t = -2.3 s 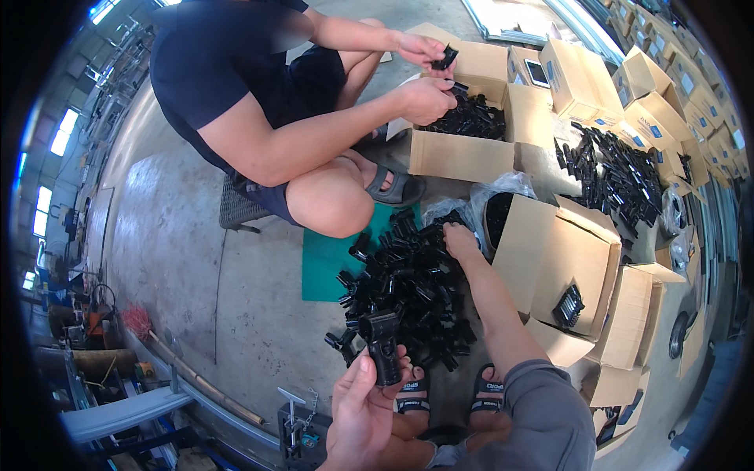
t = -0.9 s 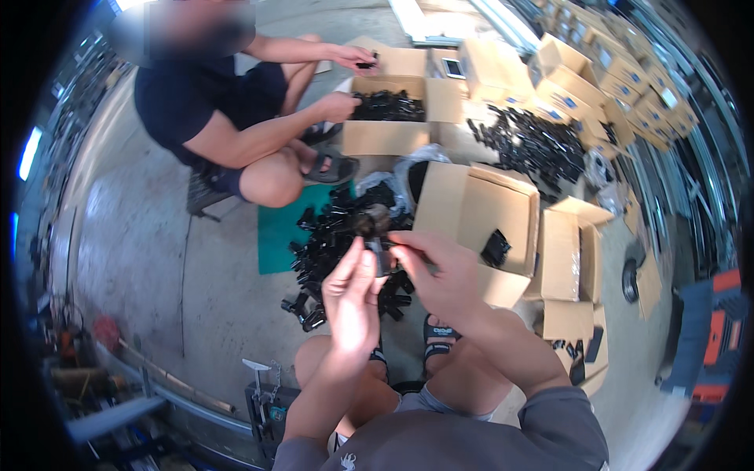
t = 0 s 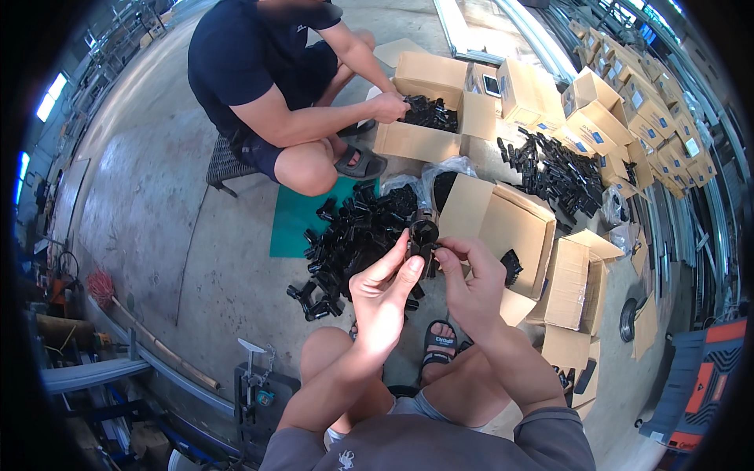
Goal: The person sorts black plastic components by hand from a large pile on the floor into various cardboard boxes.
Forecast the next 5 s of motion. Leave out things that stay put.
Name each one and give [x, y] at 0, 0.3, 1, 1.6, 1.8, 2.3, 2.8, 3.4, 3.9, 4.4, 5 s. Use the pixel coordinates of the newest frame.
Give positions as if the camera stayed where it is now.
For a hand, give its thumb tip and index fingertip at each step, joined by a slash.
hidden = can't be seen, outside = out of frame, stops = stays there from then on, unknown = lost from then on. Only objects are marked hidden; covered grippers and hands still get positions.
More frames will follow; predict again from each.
left hand: [417, 262]/[404, 232] [418, 263]/[406, 232] [419, 265]/[407, 234] [423, 269]/[411, 240] [412, 269]/[400, 240] [406, 267]/[401, 241] [404, 266]/[398, 242] [415, 262]/[403, 236] [409, 263]/[402, 237] [406, 252]/[415, 235] [441, 308]/[440, 263]
right hand: [440, 253]/[442, 242] [442, 254]/[443, 243] [439, 255]/[443, 246] [444, 258]/[449, 253] [433, 259]/[439, 257] [431, 263]/[439, 260] [428, 261]/[436, 250] [429, 264]/[441, 250] [442, 255]/[442, 250] [449, 242]/[446, 225] [487, 332]/[494, 330]

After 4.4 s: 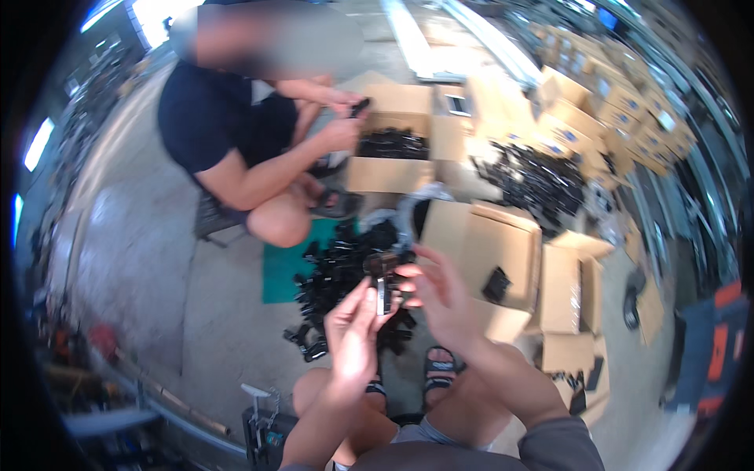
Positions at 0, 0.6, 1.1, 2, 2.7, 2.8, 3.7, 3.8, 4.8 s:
black pipe joint clamp: hidden hidden [486, 288] hidden [399, 298] [403, 293] [415, 294] [415, 293] [414, 307]
left hand: [372, 293]/[380, 274] [418, 339]/[410, 297] [427, 332]/[423, 301] [433, 336]/[443, 296] [406, 316]/[405, 305] [412, 315]/[408, 301] [417, 313]/[413, 285] [417, 316]/[410, 288] [420, 326]/[413, 294]
right hand: [411, 277]/[407, 261] [483, 350]/[490, 346] [486, 299]/[494, 294] [442, 315]/[442, 314] [400, 299]/[402, 289] [404, 300]/[405, 286] [433, 277]/[424, 286] [426, 287]/[422, 282] [425, 310]/[418, 279]

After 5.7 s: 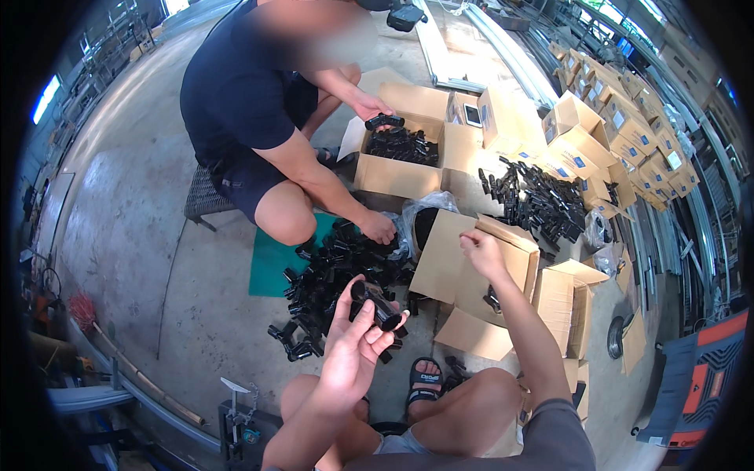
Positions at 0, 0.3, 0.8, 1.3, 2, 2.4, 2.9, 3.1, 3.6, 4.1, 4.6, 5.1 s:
black pipe joint clamp: [377, 306] [349, 299] [348, 298] [354, 292] [402, 331] [424, 332] [423, 318] [434, 312] [407, 302] [417, 309] [399, 314] [379, 313]
left hand: [366, 305]/[361, 279] [339, 305]/[328, 273] [356, 300]/[331, 277] [362, 299]/[337, 266] [415, 361]/[388, 291] [432, 354]/[421, 306] [428, 343]/[411, 289] [430, 342]/[406, 294] [409, 325]/[409, 306] [412, 330]/[408, 303] [390, 325]/[387, 304] [379, 325]/[368, 301]
right hand: [463, 238]/[460, 235] [429, 230]/[429, 228] [421, 220]/[421, 217] [415, 214]/[418, 211] [433, 332]/[434, 323] [443, 329]/[442, 321] [425, 335]/[431, 313] [438, 325]/[437, 309] [419, 314]/[417, 300] [427, 307]/[418, 301] [413, 311]/[404, 301] [390, 301]/[380, 299]

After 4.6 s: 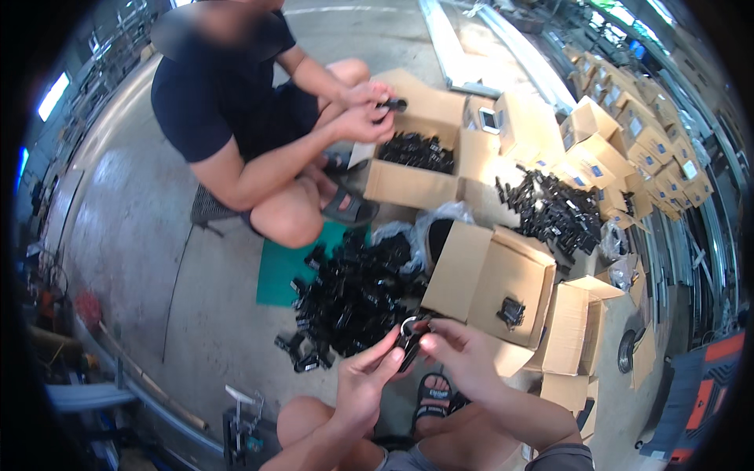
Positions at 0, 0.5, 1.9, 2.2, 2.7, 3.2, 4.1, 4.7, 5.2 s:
black pipe joint clamp: [410, 340] [389, 338] [368, 323] [373, 324] [397, 316] [416, 343] [433, 346] [428, 346] [435, 350]
small black bolt: hidden hidden hidden hidden [432, 334] [433, 344] [449, 346] [443, 349] hidden
left hand: [400, 353]/[397, 329] [388, 351]/[377, 325] [357, 329]/[364, 316] [360, 333]/[372, 321] [385, 335]/[390, 310] [408, 364]/[396, 329] [424, 370]/[412, 336] stops
right hand: [425, 339]/[416, 326] [401, 327]/[390, 322] [390, 262]/[391, 262] [400, 250]/[402, 247] [445, 332]/[443, 316] [433, 356]/[438, 342] [445, 355]/[448, 345] [446, 360]/[447, 346] [450, 361]/[450, 354]

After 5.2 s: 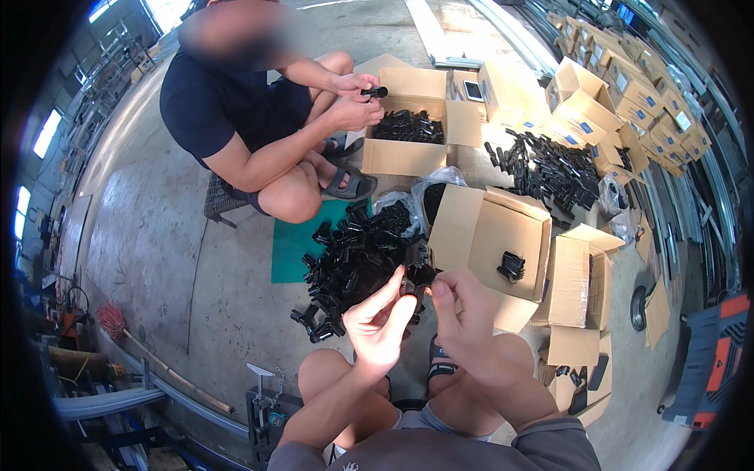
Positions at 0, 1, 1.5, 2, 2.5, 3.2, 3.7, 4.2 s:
black pipe joint clamp: [419, 279] [416, 273] [416, 275] [456, 287] hidden hidden hidden hidden
black pipe joint clamp: hidden hidden hidden hidden hidden [504, 267] [504, 257] [434, 288]
left hand: [410, 300]/[397, 268] [407, 300]/[397, 270] [407, 297]/[399, 267] [442, 309]/[438, 277] [439, 320]/[441, 290] [426, 312]/[430, 288] [437, 305]/[438, 283] [430, 301]/[442, 288]
right hand: [433, 289]/[434, 284] [430, 289]/[437, 290] [441, 280]/[443, 260] [476, 280]/[474, 257] [506, 336]/[512, 337] [506, 280]/[511, 272] [507, 269]/[509, 262] [454, 288]/[457, 257]

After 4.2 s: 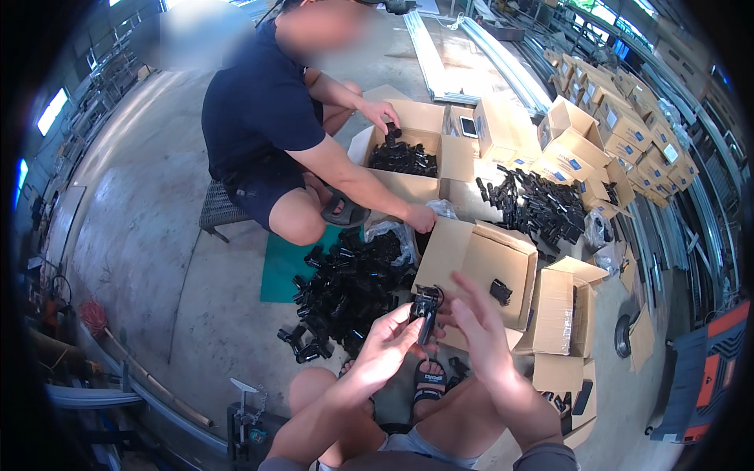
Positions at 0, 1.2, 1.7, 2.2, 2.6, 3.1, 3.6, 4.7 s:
black pipe joint clamp: [426, 311] [430, 312] [433, 318] [429, 326] [423, 324] [407, 319] [395, 296] [409, 307]
left hand: [423, 323]/[434, 311] [424, 338]/[427, 307] [433, 347]/[428, 296] [429, 351]/[428, 308] [426, 340]/[419, 301] [408, 322]/[398, 295] [401, 302]/[383, 278] [416, 329]/[391, 279]
right hand: [447, 310]/[449, 282] [435, 328]/[441, 293] [437, 331]/[441, 294] [432, 336]/[438, 305] [454, 258]/[448, 251] [424, 249]/[424, 250] [423, 233]/[425, 231] [434, 310]/[434, 298]

